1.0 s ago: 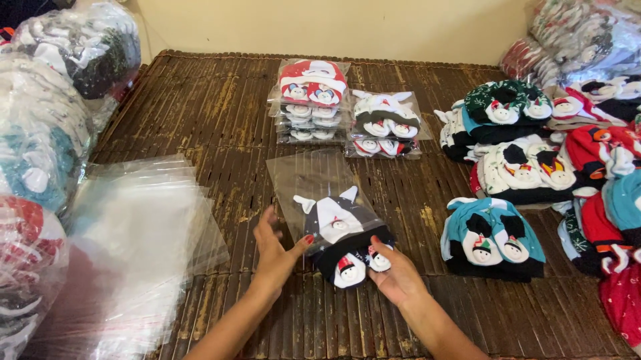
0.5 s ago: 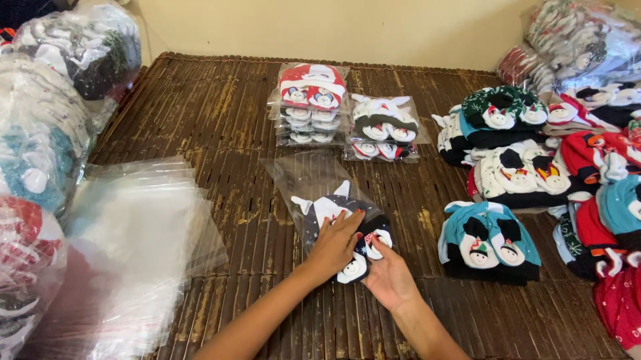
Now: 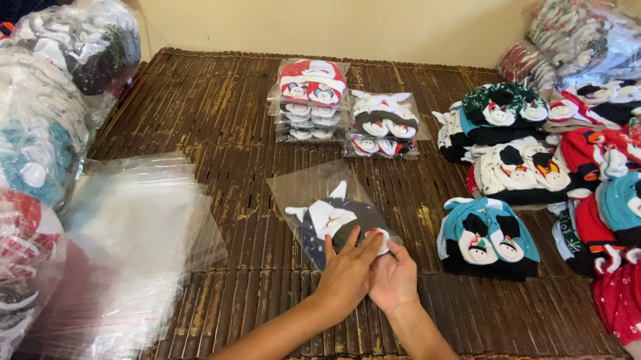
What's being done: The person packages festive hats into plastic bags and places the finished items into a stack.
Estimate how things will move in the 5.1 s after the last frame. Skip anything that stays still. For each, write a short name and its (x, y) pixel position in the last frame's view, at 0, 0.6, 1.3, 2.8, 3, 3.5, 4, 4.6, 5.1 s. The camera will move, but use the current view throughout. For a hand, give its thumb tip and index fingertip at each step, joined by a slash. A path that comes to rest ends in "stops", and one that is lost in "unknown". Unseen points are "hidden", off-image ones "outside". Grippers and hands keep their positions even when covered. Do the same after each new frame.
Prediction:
navy and white snowman hat set with booties: (340, 230) (348, 236) (345, 228) (336, 206) (336, 206) (337, 206) (337, 193) (335, 211) (343, 223)
clear plastic bag: (333, 220) (344, 232) (344, 229) (340, 222) (340, 222) (339, 222) (339, 196) (336, 208) (343, 223)
left hand: (370, 272)/(380, 235) (365, 299)/(371, 264) (342, 290)/(347, 254) (333, 287)/(339, 255) (291, 246)/(291, 248) (307, 254)/(305, 253) (287, 225)/(290, 225) (280, 252)/(287, 243) (297, 245)/(291, 241)
right hand: (390, 244)/(371, 234) (385, 303)/(389, 276) (352, 305)/(359, 268) (345, 335)/(344, 324) (399, 228)/(394, 231) (389, 230)/(389, 237) (395, 215)/(393, 217) (385, 243)/(385, 245) (392, 249)/(398, 262)

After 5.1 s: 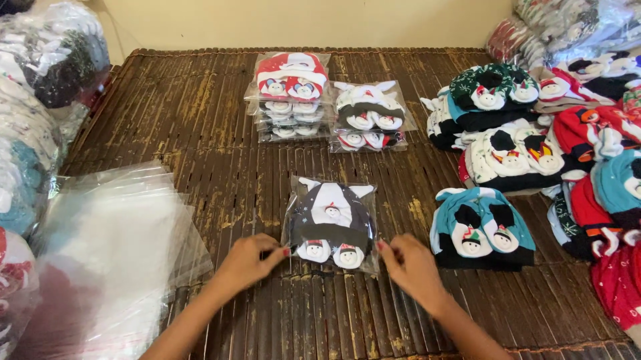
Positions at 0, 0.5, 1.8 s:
navy and white snowman hat set with booties: (332, 225) (333, 230) (366, 94)
clear plastic bag: (332, 225) (332, 230) (366, 94)
left hand: (285, 251)/(279, 247) (289, 240)/(292, 230) (332, 132)/(336, 123)
right hand: (384, 248)/(390, 260) (376, 256)/(375, 253) (426, 137)/(419, 129)

